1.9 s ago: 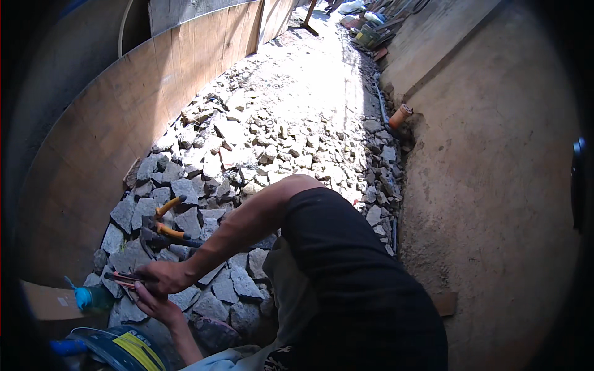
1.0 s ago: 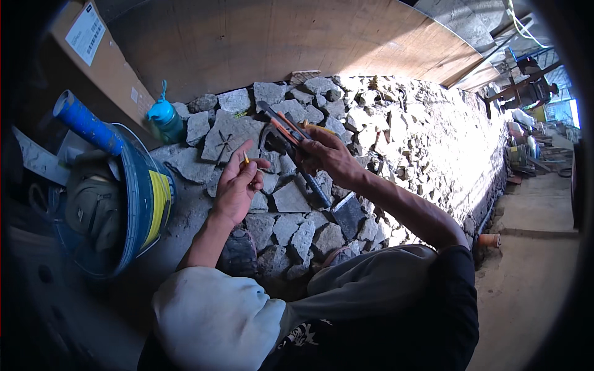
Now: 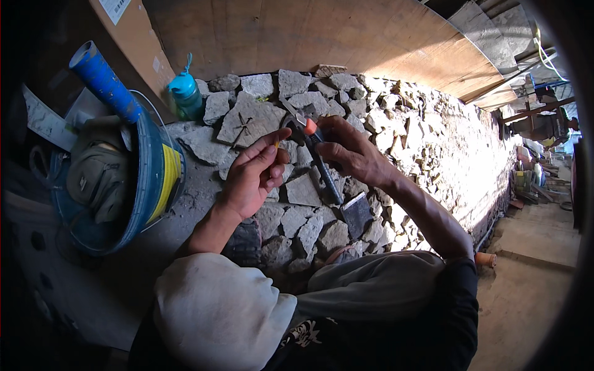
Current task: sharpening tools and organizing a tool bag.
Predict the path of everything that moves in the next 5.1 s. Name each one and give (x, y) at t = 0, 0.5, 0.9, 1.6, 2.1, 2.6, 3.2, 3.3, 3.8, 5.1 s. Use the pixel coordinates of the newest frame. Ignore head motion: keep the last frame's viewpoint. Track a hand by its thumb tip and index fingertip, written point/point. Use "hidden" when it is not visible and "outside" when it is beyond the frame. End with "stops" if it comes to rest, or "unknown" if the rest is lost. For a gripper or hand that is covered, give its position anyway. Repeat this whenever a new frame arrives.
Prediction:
orange and black utility knife: (306, 125) (295, 152) (290, 160) (290, 162) (291, 162) (290, 161) (291, 161) (290, 162) (308, 133) (289, 164)
short yellow pencil: (277, 144) (285, 157) hidden hidden hidden hidden hidden hidden (283, 156) hidden
left hand: (273, 148)/(286, 133) (281, 156)/(290, 137) (277, 157)/(289, 137) (275, 156)/(290, 153) (275, 158)/(291, 153) (275, 159)/(289, 147) (277, 159)/(290, 156) (277, 159)/(289, 159) (279, 161)/(289, 143) (276, 161)/(291, 154)
right hand: (323, 139)/(315, 131) (308, 167)/(302, 136) (301, 177)/(295, 142) (298, 177)/(294, 146) (298, 179)/(293, 149) (301, 177)/(292, 146) (298, 176)/(293, 148) (298, 176)/(294, 149) (315, 149)/(309, 121) (300, 179)/(294, 152)

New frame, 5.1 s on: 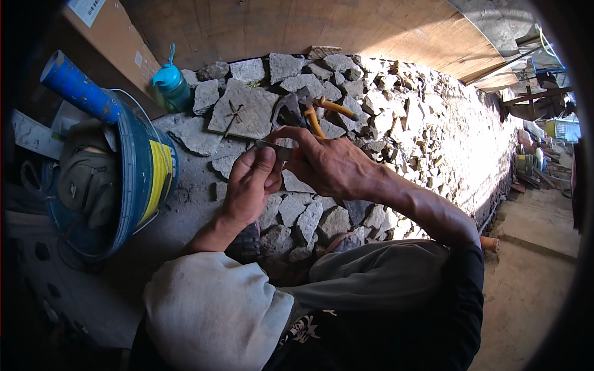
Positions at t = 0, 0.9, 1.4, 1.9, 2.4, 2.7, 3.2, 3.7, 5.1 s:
orange and black utility knife: (281, 152) (310, 86) (324, 55) (480, 87) (480, 144) (477, 167) hidden hidden hidden
short yellow pencil: hidden hidden hidden hidden hidden hidden hidden (342, 126) (338, 143)
left hand: (267, 150)/(283, 142) (274, 94)/(287, 103) (321, 47)/(329, 60) (349, 92)/(352, 83) (384, 129)/(389, 122) (382, 130)/(387, 122) (365, 110)/(369, 99) (368, 111)/(367, 94) (357, 125)/(355, 120)
right hand: (294, 168)/(286, 139) (291, 113)/(280, 86) (330, 70)/(327, 48) (470, 104)/(476, 98) (511, 250)/(511, 250) (483, 158)/(483, 157) (414, 90)/(414, 88) (406, 113)/(406, 110) (402, 98)/(404, 92)

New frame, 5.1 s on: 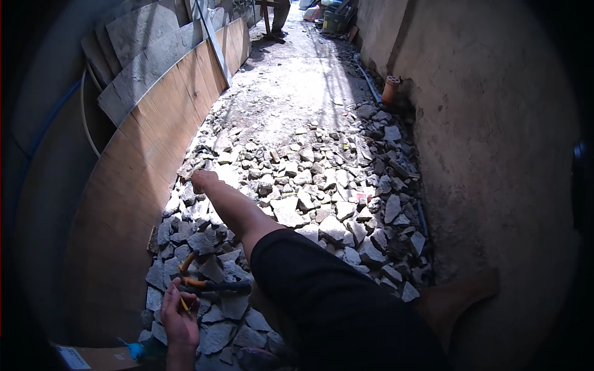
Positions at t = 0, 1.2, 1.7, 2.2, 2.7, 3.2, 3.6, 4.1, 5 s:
right hand: (200, 190)/(198, 183) (206, 193)/(204, 189) (206, 196)/(203, 191) (207, 196)/(204, 192) stops

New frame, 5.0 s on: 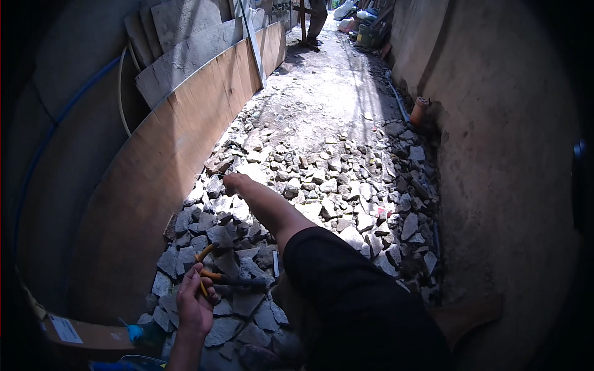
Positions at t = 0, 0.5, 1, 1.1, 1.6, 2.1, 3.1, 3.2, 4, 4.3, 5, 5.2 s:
orange and black utility knife: hidden hidden hidden hidden (138, 280) (164, 322) (176, 319) (176, 319) (175, 317) (177, 318) (168, 307) (176, 319)
short yellow pencil: (202, 287) (200, 286) (156, 278) (158, 284) (167, 312) hidden hidden hidden hidden hidden (173, 315) hidden
left hand: (194, 275)/(199, 267) (191, 275)/(196, 266) (151, 277)/(154, 267) (150, 288)/(152, 276) (165, 319)/(165, 303) (163, 328)/(165, 314) (171, 324)/(174, 311) (171, 323)/(174, 311) (172, 323)/(176, 310) (172, 322)/(175, 308) stops
right hand: (231, 195)/(230, 191) (231, 195)/(231, 192) (226, 197)/(226, 195) (220, 198)/(221, 197) (147, 280)/(143, 273) (176, 324)/(157, 314) (188, 320)/(172, 308) (187, 319)/(171, 308) (186, 320)/(172, 309) (187, 322)/(173, 309) (175, 309)/(161, 296) (185, 320)/(169, 310)

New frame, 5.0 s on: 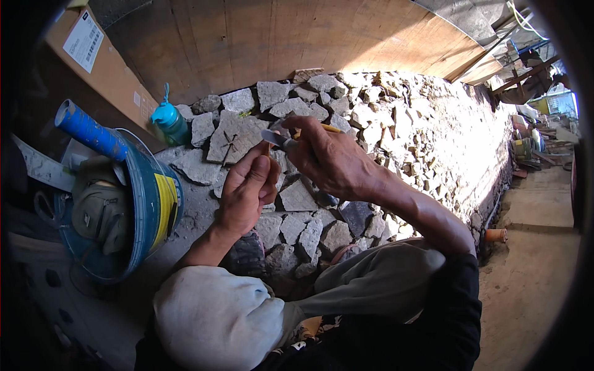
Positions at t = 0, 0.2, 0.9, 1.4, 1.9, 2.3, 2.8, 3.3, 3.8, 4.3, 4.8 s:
orange and black utility knife: (285, 143) (275, 162) (274, 162) (275, 162) (272, 148) (270, 137) (280, 160) (279, 165) (276, 160) (277, 159) (280, 164)
short yellow pencil: (268, 151) hidden hidden hidden hidden (256, 153) hidden hidden hidden hidden hidden
left hand: (264, 157)/(275, 139) (264, 160)/(279, 144) (261, 159)/(276, 144) (263, 158)/(277, 147) (243, 154)/(245, 144) (253, 158)/(254, 140) (270, 165)/(282, 142) (266, 164)/(282, 143) (265, 162)/(281, 145) (266, 160)/(277, 166) (267, 159)/(280, 161)
right hand: (294, 154)/(292, 124) (285, 174)/(279, 145) (286, 176)/(282, 147) (284, 174)/(282, 147) (274, 173)/(279, 153) (284, 161)/(286, 130) (292, 175)/(287, 140) (293, 178)/(286, 144) (288, 176)/(284, 146) stops

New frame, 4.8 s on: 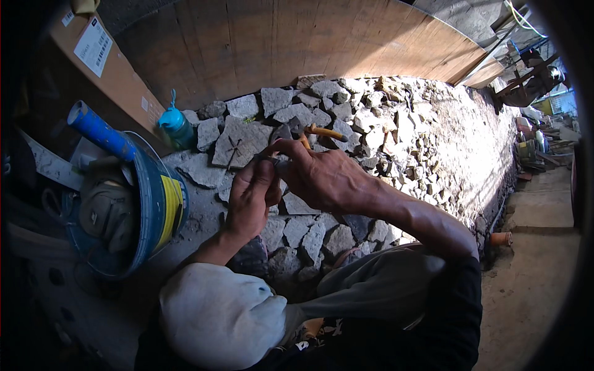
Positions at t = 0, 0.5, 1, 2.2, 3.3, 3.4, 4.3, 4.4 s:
orange and black utility knife: (280, 166) (279, 160) (296, 126) (278, 161) (278, 158) (279, 162) (291, 141) (283, 158)
left hand: (268, 162)/(280, 164) (267, 160)/(278, 159) (265, 159)/(277, 139) (266, 163)/(280, 146) (266, 160)/(279, 152) (266, 160)/(281, 152) (265, 159)/(279, 140) (266, 161)/(281, 141)
right hand: (287, 180)/(286, 151) (286, 178)/(283, 148) (309, 137)/(304, 116) (288, 179)/(284, 145) (288, 172)/(282, 144) (289, 177)/(286, 148) (306, 145)/(298, 124) (295, 169)/(288, 137)

